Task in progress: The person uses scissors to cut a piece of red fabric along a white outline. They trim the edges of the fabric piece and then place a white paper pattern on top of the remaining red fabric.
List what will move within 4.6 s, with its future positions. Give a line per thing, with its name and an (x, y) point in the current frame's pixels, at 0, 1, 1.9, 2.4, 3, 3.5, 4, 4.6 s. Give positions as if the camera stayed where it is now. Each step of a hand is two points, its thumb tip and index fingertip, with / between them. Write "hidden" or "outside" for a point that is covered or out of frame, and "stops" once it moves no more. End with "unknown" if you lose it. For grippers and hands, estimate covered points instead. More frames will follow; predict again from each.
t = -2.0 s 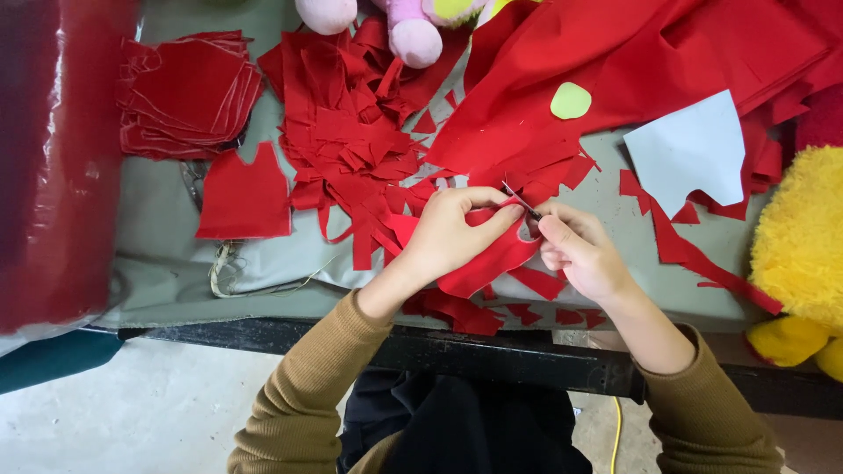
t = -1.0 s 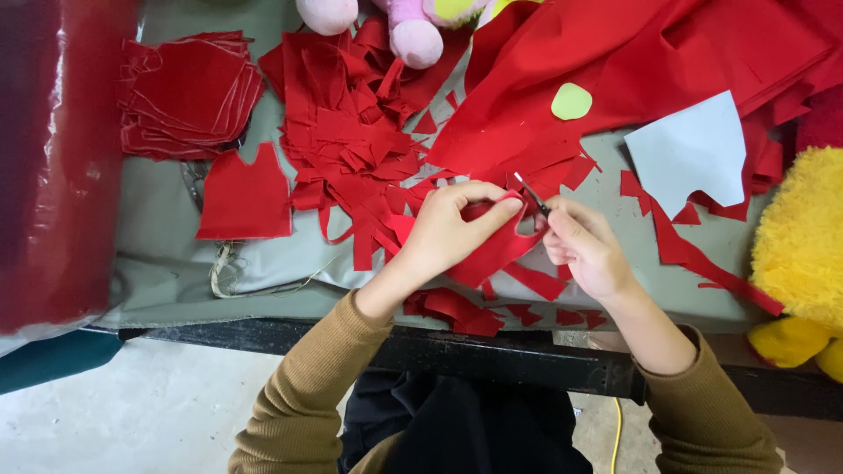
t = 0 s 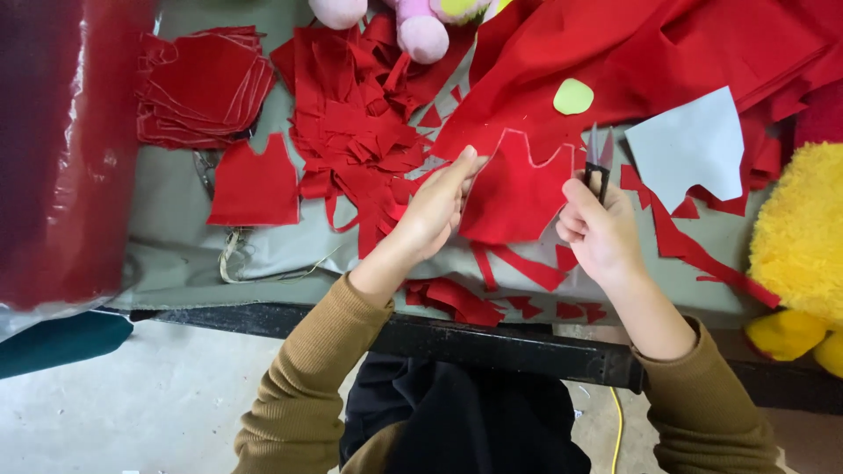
black thread snips: (597, 169) (597, 168) (617, 163) (597, 170) (587, 171) (589, 170) (604, 168) (574, 180)
vest-shaped red fabric piece: (515, 191) (522, 203) (501, 182) (498, 198) (374, 163) (260, 175) (249, 183) (249, 183)
left hand: (466, 152)/(486, 162) (510, 206)/(512, 163) (475, 164)/(474, 163) (497, 183)/(506, 168) (346, 137)/(339, 115) (234, 164)/(213, 155) (427, 165)/(414, 105) (464, 153)/(455, 128)
right hand: (567, 184)/(572, 187) (567, 182)/(568, 185) (577, 172)/(575, 180) (559, 182)/(548, 161) (577, 176)/(545, 169) (579, 175)/(548, 172) (568, 175)/(567, 165) (564, 192)/(565, 186)

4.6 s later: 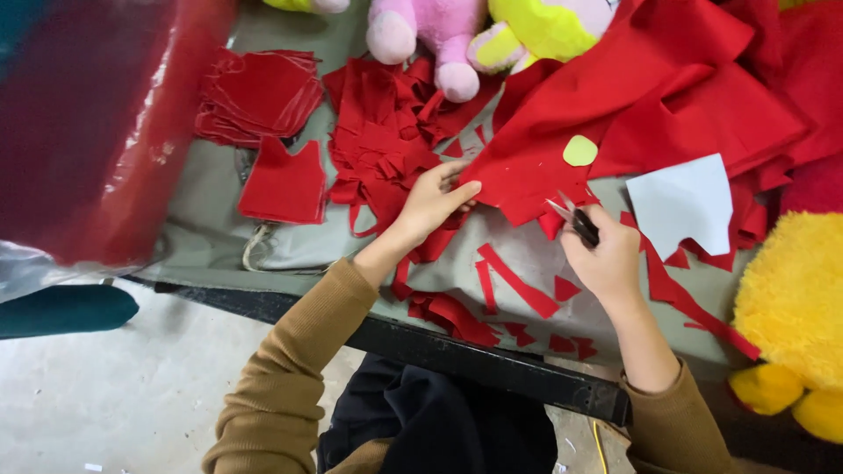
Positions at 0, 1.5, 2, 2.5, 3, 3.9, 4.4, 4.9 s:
black thread snips: (577, 220) (572, 228) (575, 196) (647, 185) (734, 217) (703, 204) (620, 224) (711, 200)
large red fabric sheet: (586, 108) (595, 131) (586, 134) (567, 156) (557, 159) (556, 160) (554, 168) (552, 168)
yellow tailor's chalk: (580, 150) (580, 150) (585, 179) (657, 193) (754, 193) (723, 173) (681, 220) (646, 260)
left hand: (480, 184)/(474, 161) (504, 176)/(505, 151) (508, 181)/(507, 172) (498, 166)/(500, 136) (557, 282)/(589, 260) (609, 361)/(628, 365) (466, 192)/(456, 176) (483, 186)/(477, 188)
right hand: (567, 230)/(568, 224) (570, 246)/(577, 239) (570, 201)/(592, 166) (639, 171)/(654, 178) (732, 189)/(749, 200) (696, 189)/(712, 169) (600, 217)/(598, 193) (695, 201)/(722, 197)

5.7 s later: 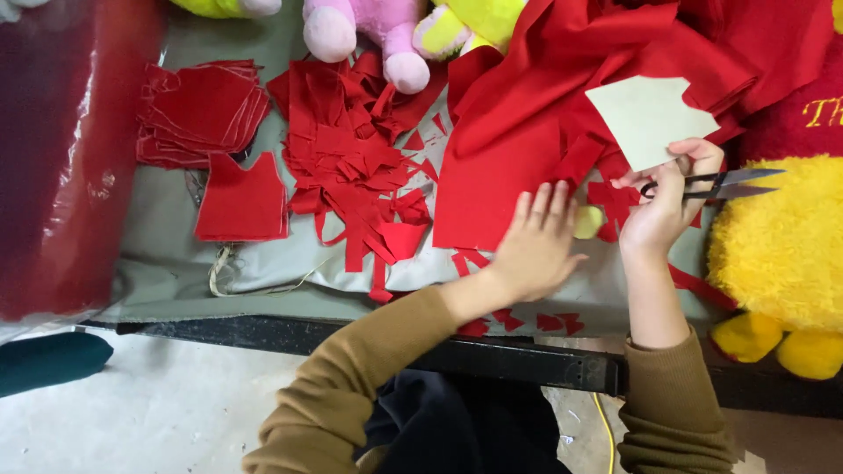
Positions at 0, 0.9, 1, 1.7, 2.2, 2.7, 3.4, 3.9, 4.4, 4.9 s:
black thread snips: (711, 186) (550, 202) (541, 212) (564, 212) (542, 222) (531, 224) (528, 223) (529, 224) (524, 222) (547, 213)
large red fabric sheet: (516, 145) (521, 127) stops
white paper pattern: (649, 120) (509, 198) (505, 203) (499, 210) (495, 207) (498, 205) (500, 203) (498, 203) (501, 200) (510, 198)
left hand: (589, 257)/(574, 199) (480, 242)/(488, 203) (473, 230)/(483, 206) (470, 240)/(480, 218) (457, 246)/(482, 211) (483, 221)/(465, 161) (462, 221)/(449, 220) (463, 225)/(448, 225) (471, 233)/(462, 216) (519, 241)/(515, 187)
right hand: (664, 171)/(672, 157) (540, 204)/(536, 192) (531, 219)/(530, 191) (530, 236)/(544, 182) (513, 249)/(521, 191) (509, 240)/(526, 198) (509, 238)/(529, 199) (508, 238)/(528, 194) (510, 232)/(527, 193) (528, 217)/(518, 209)

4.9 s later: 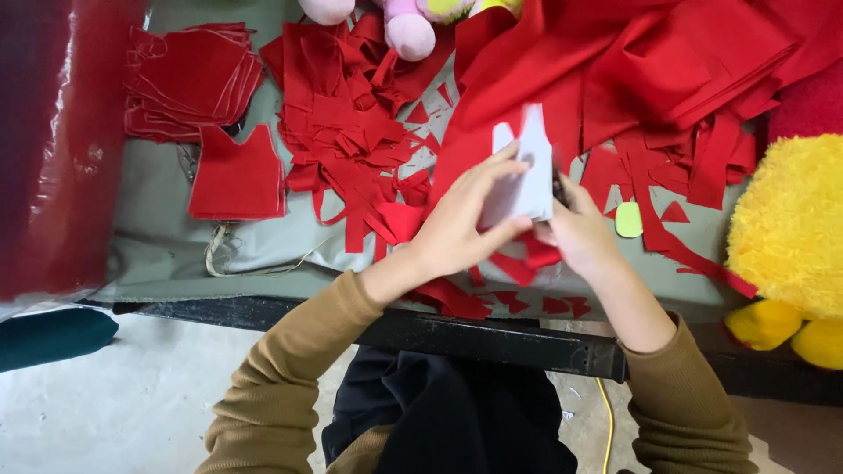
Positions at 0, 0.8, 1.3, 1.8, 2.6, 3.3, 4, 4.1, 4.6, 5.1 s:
black thread snips: (560, 191) (580, 191) (629, 154) (550, 197) (572, 199) (587, 216) (599, 187) (595, 180) (566, 179) (565, 177)
white paper pattern: (522, 174) (513, 184) (508, 169) (508, 163) (512, 158) (512, 158) (512, 158) (512, 158) (510, 162) (506, 165)
left hand: (529, 221)/(527, 162) (494, 216)/(506, 175) (490, 197)/(505, 159) (490, 262)/(498, 239) (513, 236)/(535, 206) (510, 240)/(533, 225) (490, 205)/(512, 207) (487, 206)/(513, 206) (491, 240)/(526, 240) (504, 252)/(529, 257)
right hand: (539, 194)/(529, 186) (558, 226)/(580, 174) (608, 155)/(589, 144) (546, 195)/(535, 184) (510, 226)/(514, 197) (522, 231)/(528, 215) (539, 193)/(537, 190) (539, 188)/(536, 185) (530, 188)/(556, 151) (531, 178)/(547, 163)

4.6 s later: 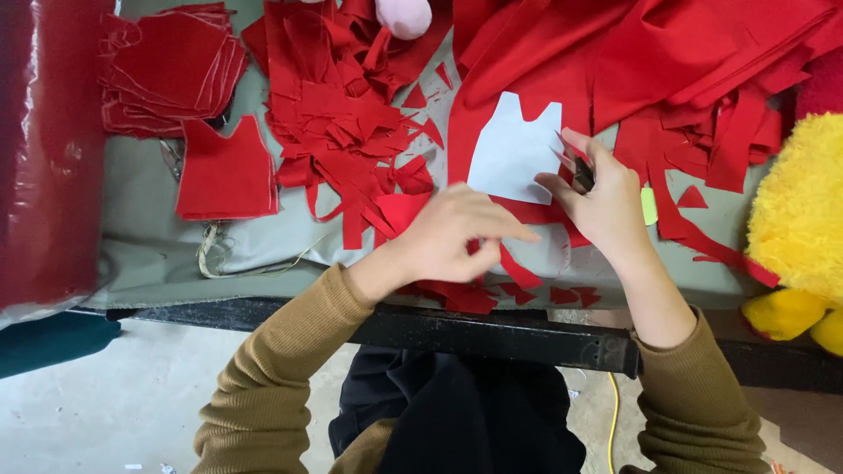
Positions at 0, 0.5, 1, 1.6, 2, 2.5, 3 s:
black thread snips: (576, 166) (575, 164) (568, 163) (565, 168) (560, 177) (570, 174) (567, 178)
white paper pattern: (515, 150) (511, 154) (508, 155) (506, 164) (508, 171) stops
long red fabric scrap: (515, 269) (515, 269) (523, 275) (458, 271) stops
left hand: (497, 238)/(535, 238) (511, 249)/(537, 256) (523, 280)/(525, 261) (460, 228)/(416, 209) (480, 197)/(493, 155) (482, 200)/(494, 175) (481, 199)/(492, 178)
right hand: (537, 177)/(564, 136) (538, 166)/(555, 149) (539, 175)/(558, 148) (532, 190)/(563, 151) (534, 196)/(554, 152) (544, 193)/(554, 149) (546, 198)/(550, 155)

